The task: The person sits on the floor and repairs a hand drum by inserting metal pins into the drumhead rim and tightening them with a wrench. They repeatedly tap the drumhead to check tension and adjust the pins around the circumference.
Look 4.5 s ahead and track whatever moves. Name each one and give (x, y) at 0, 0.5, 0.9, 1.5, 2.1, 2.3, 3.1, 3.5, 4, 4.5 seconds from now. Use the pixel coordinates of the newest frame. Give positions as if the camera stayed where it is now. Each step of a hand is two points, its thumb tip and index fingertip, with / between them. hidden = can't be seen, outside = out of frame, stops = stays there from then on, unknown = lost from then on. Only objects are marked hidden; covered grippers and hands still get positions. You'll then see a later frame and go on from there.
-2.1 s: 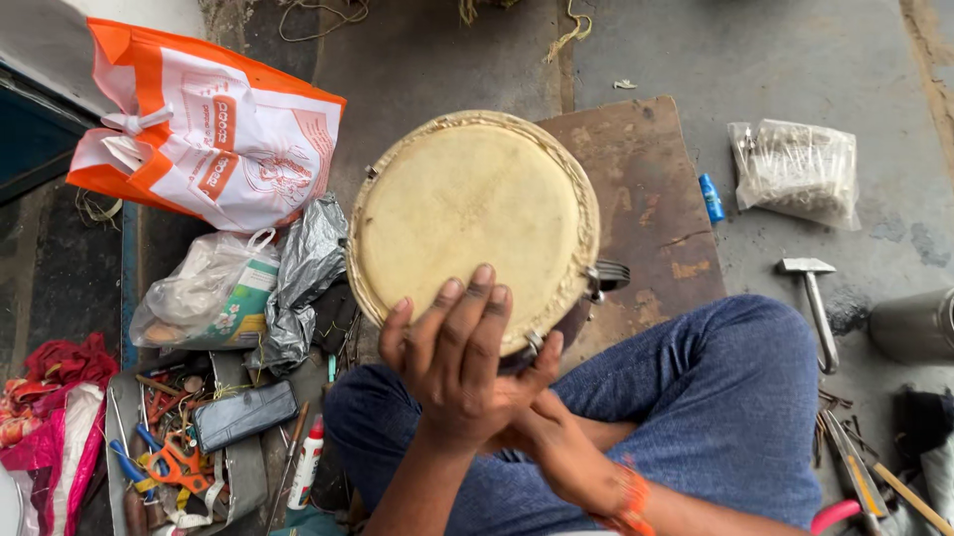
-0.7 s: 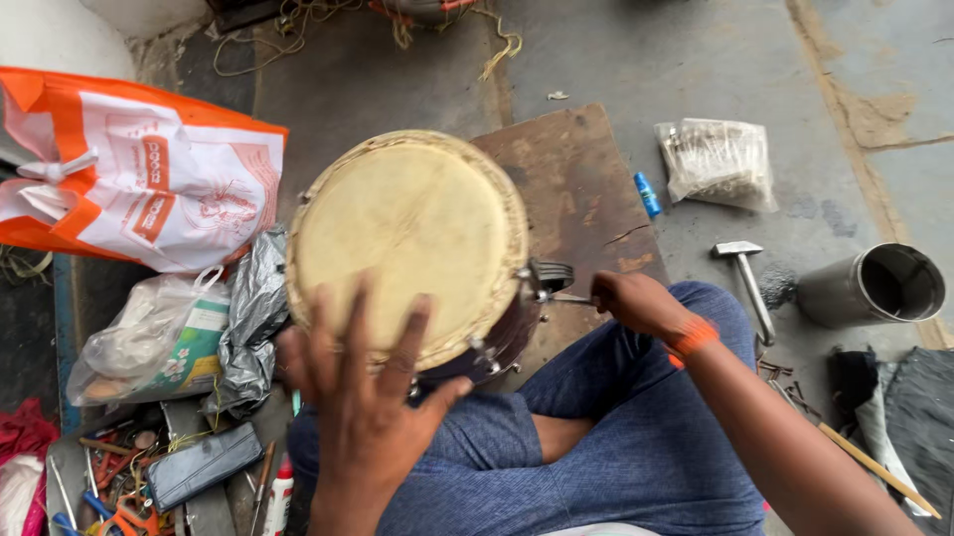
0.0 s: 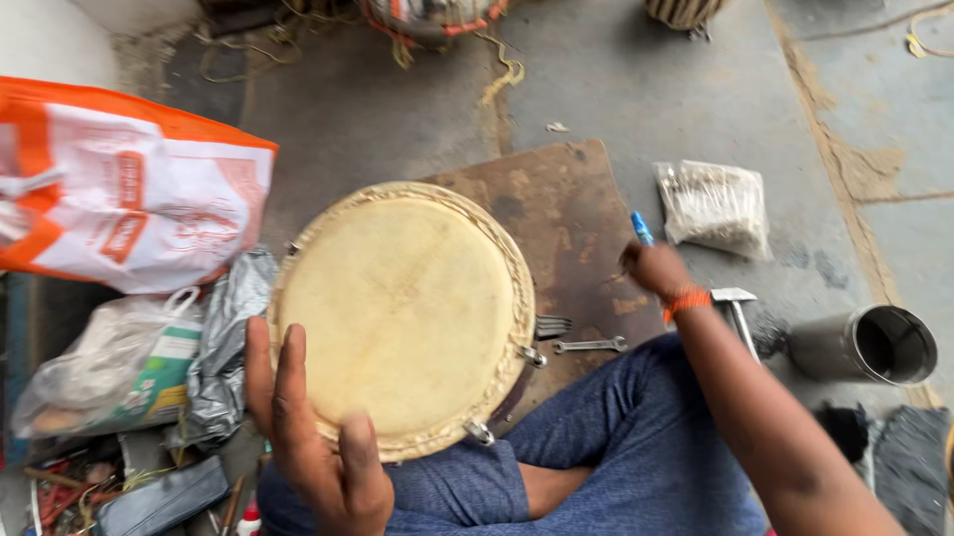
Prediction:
barrel hand drum with cream skin head: (405, 323) (376, 288) (373, 296) (419, 266) stops
hooked metal tension pin: hidden hidden (677, 189) (664, 291) (544, 351) (545, 359) (669, 302) (669, 302) (683, 289) (593, 367)
left hand: (355, 413)/(290, 330) (289, 316)/(255, 227) (265, 320)/(253, 243) (535, 444)/(521, 367) (540, 382)/(555, 389) (537, 387)/(550, 378) (654, 297)/(652, 301) (653, 297)/(650, 299) (681, 293)/(682, 304) (597, 370)/(587, 367)
right hand: (615, 256)/(617, 255) (677, 181)/(670, 167) (677, 162)/(693, 154) (704, 334)/(696, 322) (614, 336)/(612, 325) (678, 278)/(700, 271) (751, 343)/(759, 320) (727, 334)/(740, 305) (730, 341)/(743, 320) (585, 411)/(587, 380)

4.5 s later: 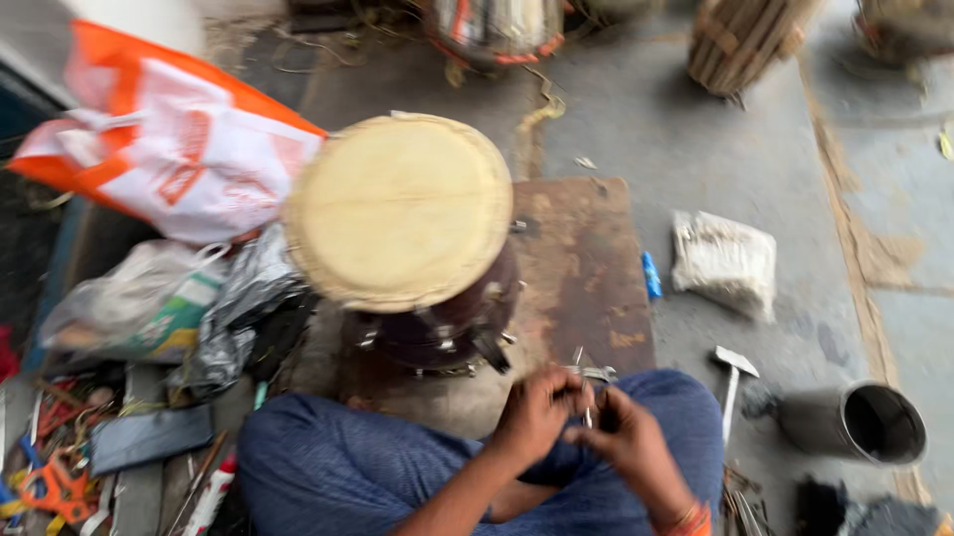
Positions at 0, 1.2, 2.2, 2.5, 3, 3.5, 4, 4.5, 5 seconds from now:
hooked metal tension pin: (583, 390) (538, 439) (534, 446) (533, 445) (525, 439) (526, 450) (517, 446) (517, 446) (539, 375)
left hand: (586, 392)/(576, 387) (541, 449)/(535, 447) (536, 452)/(528, 449) (533, 452)/(524, 448) (530, 450)/(521, 449) (528, 454)/(518, 453) (525, 449)/(518, 449) (521, 447)/(515, 444) (523, 410)/(512, 406)
right hand: (568, 432)/(575, 404) (535, 483)/(532, 455) (533, 489)/(531, 453) (530, 490)/(527, 458) (519, 494)/(512, 472) (530, 498)/(537, 473) (512, 507)/(501, 475) (513, 515)/(519, 483) (529, 394)/(525, 391)

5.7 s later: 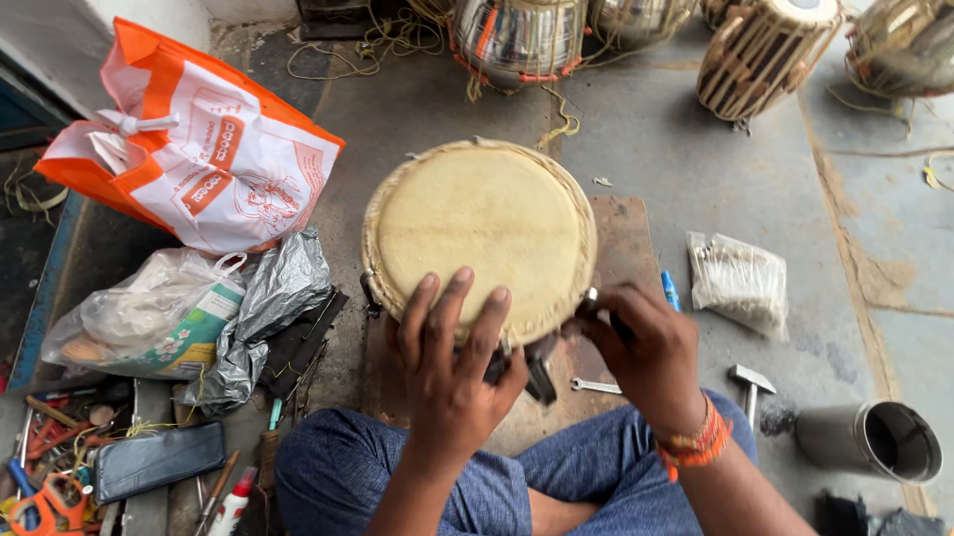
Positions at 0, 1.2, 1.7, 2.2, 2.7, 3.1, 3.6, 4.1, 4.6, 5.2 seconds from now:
barrel hand drum with cream skin head: (480, 256) (477, 274) (477, 274) (477, 274) (470, 272) (469, 272) (471, 271) stops
small steel hammer: (751, 399) (751, 399) (751, 399) (751, 399) (751, 399) (751, 399) (751, 399) (753, 396) (767, 327) (629, 358)
hooked metal tension pin: (590, 302) (556, 351) (550, 362) (547, 350) (524, 357) (528, 362) (540, 354) (548, 338) (549, 337) (540, 346)
left hand: (516, 345)/(502, 293) (490, 415)/(460, 372) (538, 403)/(530, 376) (552, 366)/(543, 351) (529, 370)/(529, 355) (535, 373)/(531, 353) (546, 371)/(538, 351) (550, 360)/(541, 333) stops
right hand: (581, 321)/(590, 305) (538, 372)/(554, 358) (543, 377)/(551, 355) (548, 368)/(558, 356) (604, 352)/(598, 349) (585, 341)/(583, 338) (600, 346)/(604, 334) (730, 388)/(739, 398) (791, 378)/(759, 341) (691, 413)/(668, 352)

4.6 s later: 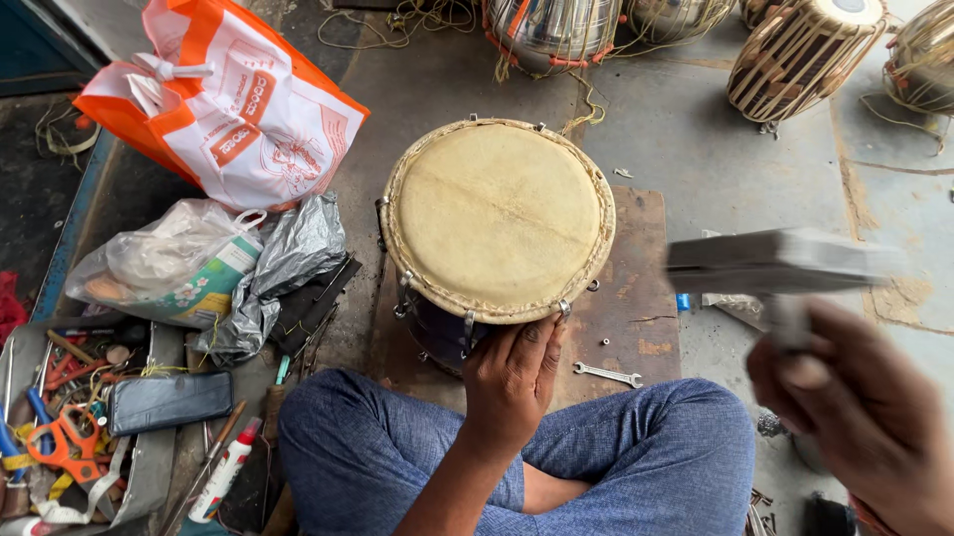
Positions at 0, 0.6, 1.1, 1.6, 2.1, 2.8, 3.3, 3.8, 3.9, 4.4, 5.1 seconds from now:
small steel hammer: (787, 305) (646, 325) (656, 304) (660, 319) stops
hooked metal tension pin: (563, 310) (553, 318) (545, 324) (529, 333) (527, 318) (534, 308) stops
left hand: (561, 332)/(557, 306) (563, 337)/(557, 309) (546, 342)/(539, 323) (537, 347)/(530, 331) (538, 333)/(530, 325) (540, 327)/(534, 315) stops
right hand: (802, 366)/(773, 329) (698, 393)/(680, 334) (648, 301)/(648, 305) (589, 335)/(586, 327) (515, 369)/(528, 346) (525, 354)/(541, 334) (528, 354)/(550, 323) (523, 358)/(540, 331) stops

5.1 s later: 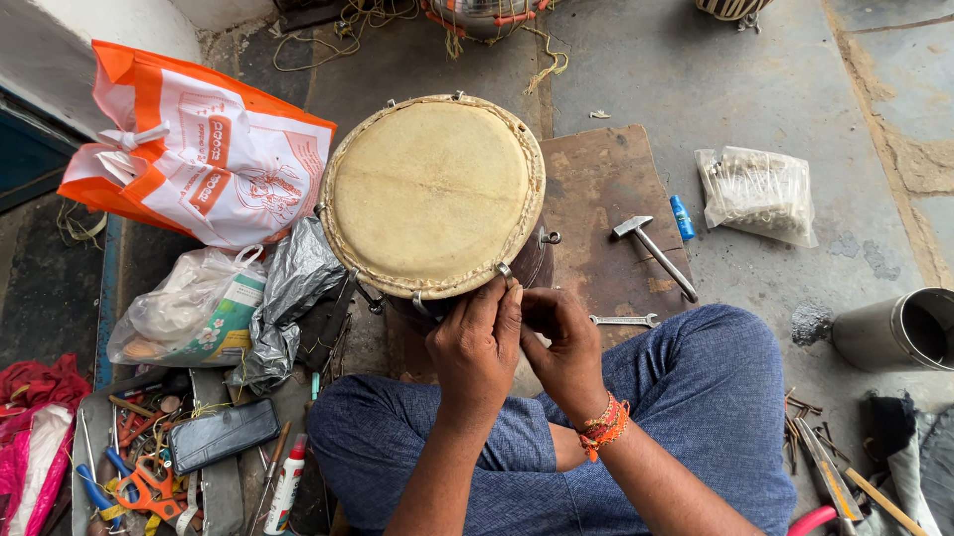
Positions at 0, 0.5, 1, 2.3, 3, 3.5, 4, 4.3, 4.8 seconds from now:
small steel open-ended wrench: (623, 320) (623, 320) (623, 320) (623, 320) (602, 299) (543, 405) (494, 357) (553, 371) (528, 419)
hooked metal tension pin: (505, 272) (505, 273) (504, 273) (503, 277) (510, 297) (510, 297) (510, 297) (510, 297) hidden
left hand: (516, 289)/(509, 277) (518, 289)/(509, 278) (517, 290)/(508, 278) (514, 293)/(506, 283) (502, 307)/(499, 268) (466, 285)/(503, 250) (484, 306)/(500, 271) (463, 301)/(503, 278) (522, 307)/(504, 280)
right hand: (513, 318)/(523, 295) (518, 318)/(528, 291) (524, 317)/(529, 288) (608, 238)/(616, 225) (593, 292)/(595, 288) (538, 389)/(534, 399) (486, 357)/(468, 343) (544, 365)/(531, 359) (522, 414)/(519, 399)

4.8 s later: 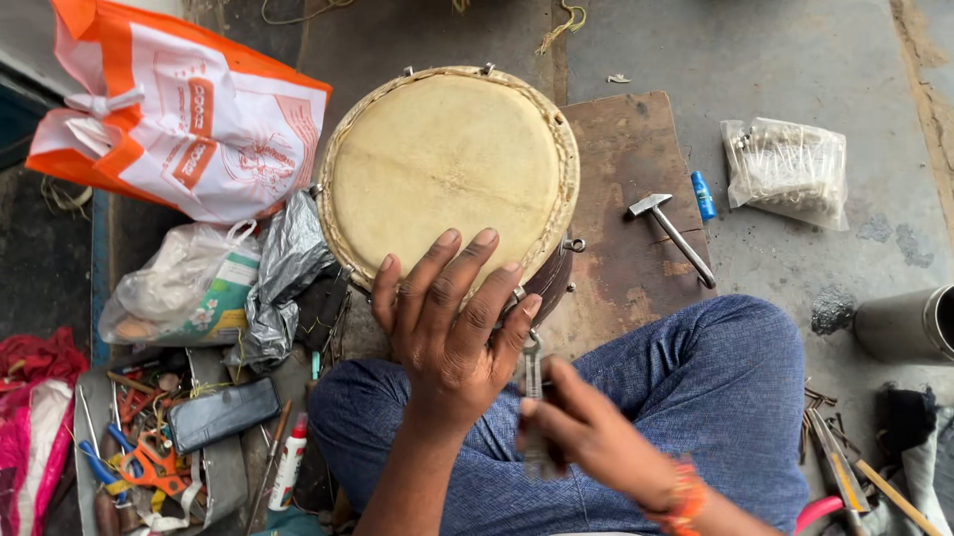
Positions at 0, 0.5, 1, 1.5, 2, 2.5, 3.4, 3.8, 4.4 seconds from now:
small steel open-ended wrench: (534, 405) (574, 368) (506, 411) (561, 363) (616, 314) (582, 350) (523, 412) (557, 409) hidden
left hand: (535, 302)/(516, 273) (540, 301)/(520, 283) (510, 302)/(486, 284) (534, 303)/(504, 296) (539, 307)/(508, 310) (531, 310)/(500, 304) (529, 320)/(504, 307) (527, 315)/(501, 305) (532, 313)/(501, 314)
right hand: (529, 404)/(525, 387) (589, 365)/(567, 340) (498, 424)/(496, 408) (481, 384)/(469, 360) (614, 330)/(600, 324) (494, 383)/(477, 348) (529, 393)/(508, 368) (567, 416)/(553, 410) (486, 386)/(464, 380)

